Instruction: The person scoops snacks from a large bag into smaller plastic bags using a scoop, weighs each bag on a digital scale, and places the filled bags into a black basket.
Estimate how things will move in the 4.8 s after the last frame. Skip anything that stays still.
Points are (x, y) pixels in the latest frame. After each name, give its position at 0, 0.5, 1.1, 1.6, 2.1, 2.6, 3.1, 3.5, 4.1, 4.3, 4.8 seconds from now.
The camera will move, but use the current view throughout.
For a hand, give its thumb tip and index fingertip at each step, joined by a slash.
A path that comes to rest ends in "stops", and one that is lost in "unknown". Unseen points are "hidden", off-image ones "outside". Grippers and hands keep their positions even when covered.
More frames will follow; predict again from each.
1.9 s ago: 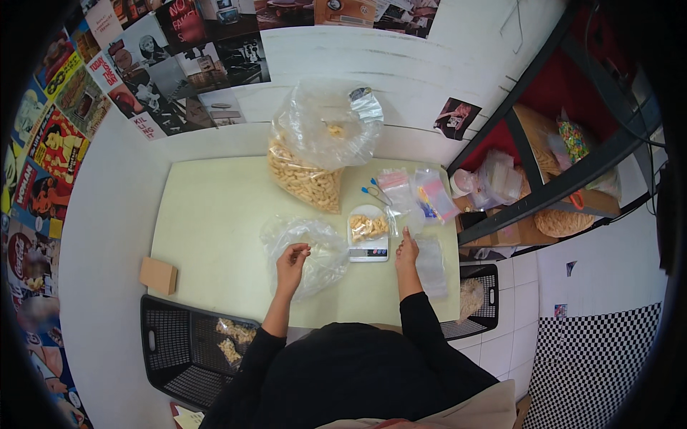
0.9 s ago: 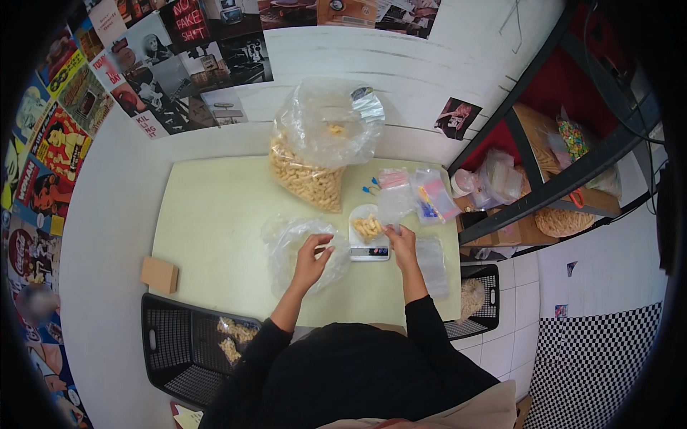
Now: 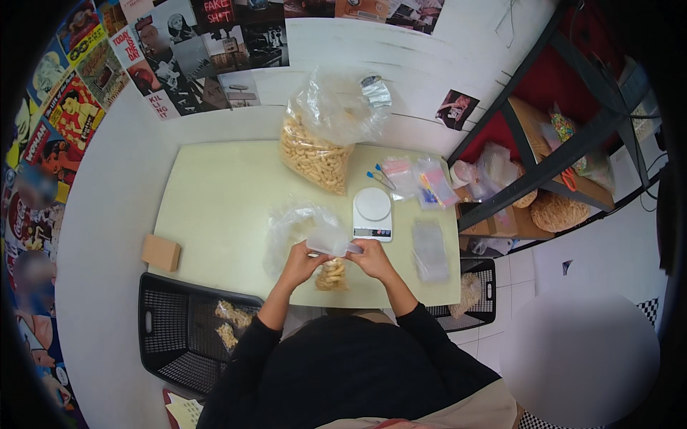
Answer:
small clear snack bag: (332, 273) (219, 299) (241, 358) stops
translucent plastic scoop: (328, 239) (416, 230) (441, 245) (424, 248) (401, 237) (361, 237) (350, 237) (364, 225) (352, 199) (343, 195) (364, 116)
small clear snack bag: hidden hidden hidden (429, 247) (397, 248) (355, 262) (346, 259) (354, 251) (351, 229) (342, 218) (299, 175)
left hand: (331, 256)/(329, 252) (205, 297)/(204, 296) (258, 338)/(256, 337) (221, 314)/(220, 312) (338, 266)/(337, 260) (350, 254)/(353, 255) (346, 249)/(346, 252) (351, 244)/(346, 251) (364, 240)/(343, 197) (360, 225)/(343, 193) (319, 175)/(298, 157)
right hand: (344, 255)/(347, 252) (413, 250)/(408, 247) (427, 271)/(441, 258) (423, 263)/(433, 263) (390, 252)/(393, 251) (352, 264)/(357, 256) (349, 258)/(355, 249) (362, 242)/(367, 242) (357, 223)/(360, 216) (350, 215)/(355, 209) (361, 149)/(367, 142)

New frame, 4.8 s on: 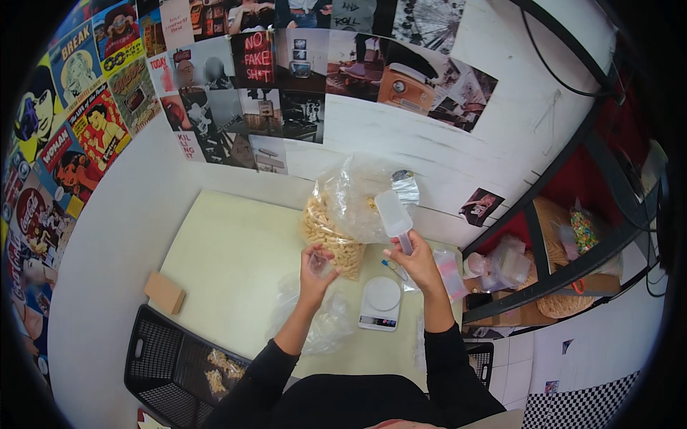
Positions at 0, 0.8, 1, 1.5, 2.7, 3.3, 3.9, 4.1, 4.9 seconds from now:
translucent plastic scoop: (394, 216) (359, 265) (376, 257) (396, 199) hidden (385, 200) (353, 296) (344, 305) (398, 205)
small clear snack bag: (320, 264) (319, 278) (331, 291) (329, 272) (339, 261) (335, 291) (329, 306) (328, 309) (324, 286)
left hand: (340, 268)/(321, 244) (338, 282)/(323, 253) (344, 293)/(336, 269) (341, 278)/(331, 254) (352, 268)/(337, 249) (350, 302)/(336, 269) (337, 315)/(330, 285) (335, 319)/(331, 290) (340, 298)/(325, 267)
right hand: (385, 251)/(392, 243) (347, 294)/(358, 290) (356, 288)/(365, 284) (403, 216)/(404, 214) (353, 199)/(351, 204) (403, 207)/(398, 212) (378, 294)/(377, 301) (363, 301)/(365, 302) (411, 210)/(411, 207)

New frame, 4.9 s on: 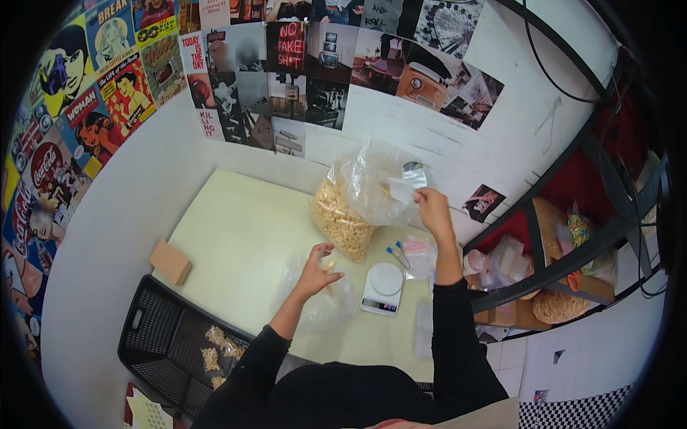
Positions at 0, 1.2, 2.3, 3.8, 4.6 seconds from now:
translucent plastic scoop: (403, 191) (375, 192) (340, 284) (337, 280) hidden
small clear snack bag: (328, 264) (347, 259) (326, 291) (334, 289) (344, 246)
left hand: (343, 276)/(330, 246) (360, 272)/(351, 241) (331, 299)/(327, 270) (343, 291)/(333, 269) (355, 258)/(347, 234)
right hand: (414, 196)/(414, 194) (381, 184)/(382, 187) (363, 280)/(363, 284) (347, 287)/(348, 286) (376, 185)/(376, 185)

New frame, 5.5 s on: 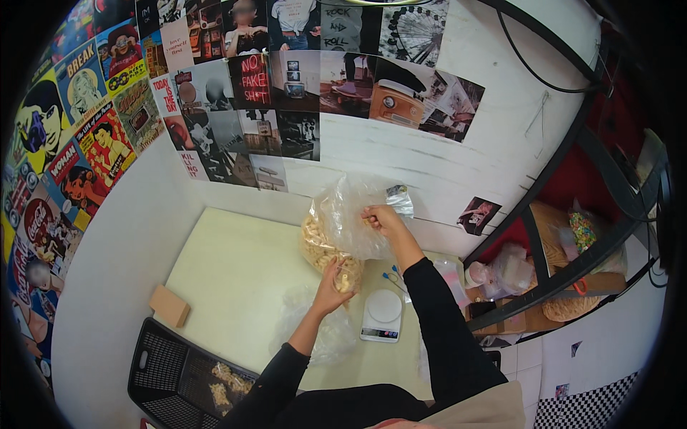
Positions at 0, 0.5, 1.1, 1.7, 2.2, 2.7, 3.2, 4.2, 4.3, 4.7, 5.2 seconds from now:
translucent plastic scoop: hidden (391, 238) (331, 319) (332, 317) (336, 323) (347, 295) (361, 226) hidden hidden hidden hidden
small clear snack bag: (343, 280) (326, 314) (321, 325) (316, 324) (306, 329) (296, 331) (302, 338) (317, 339) (322, 339) (349, 321) (387, 307)
left hand: (354, 293)/(342, 261) (337, 323)/(326, 294) (325, 333)/(317, 306) (321, 335)/(313, 308) (317, 340)/(306, 311) (304, 340)/(295, 309) (301, 338)/(311, 311) (319, 323)/(323, 323) (320, 323)/(321, 324) (309, 318)/(307, 311) (284, 324)/(284, 320)
right hand: (363, 209)/(361, 210) (417, 246)/(414, 244) (350, 311)/(352, 309) (359, 312)/(355, 311) (360, 322)/(356, 322) (373, 304)/(367, 305) (372, 243)/(373, 228) (328, 329)/(330, 323) (329, 329)/(331, 321) (369, 311)/(368, 309) (410, 309)/(410, 310)

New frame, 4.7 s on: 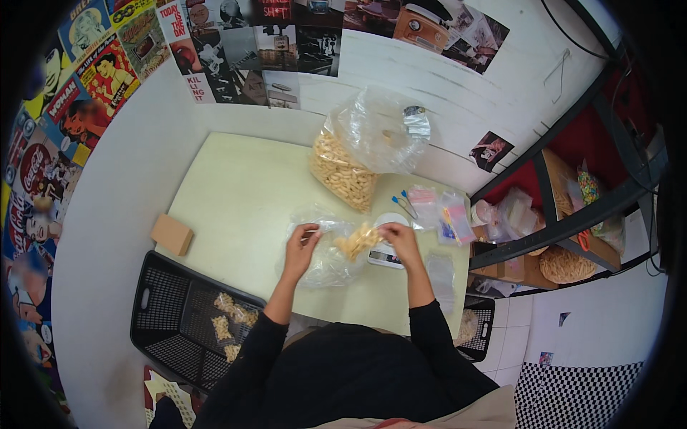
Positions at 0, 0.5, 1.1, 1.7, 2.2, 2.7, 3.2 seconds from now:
small clear snack bag: (359, 241) (397, 230) (397, 230) (359, 294) (247, 308) (245, 332) (253, 336)
left hand: (319, 235)/(317, 228) (292, 243)/(292, 238) (291, 244)/(292, 240) (364, 287)/(367, 274) (237, 292)/(236, 290) (249, 329)/(249, 328) (227, 303)/(225, 299)
right hand: (380, 232)/(379, 230) (417, 238)/(416, 240) (413, 239)/(410, 244) (373, 286)/(373, 283) (430, 294)/(439, 282) (439, 291)/(443, 285) (463, 291)/(465, 283)

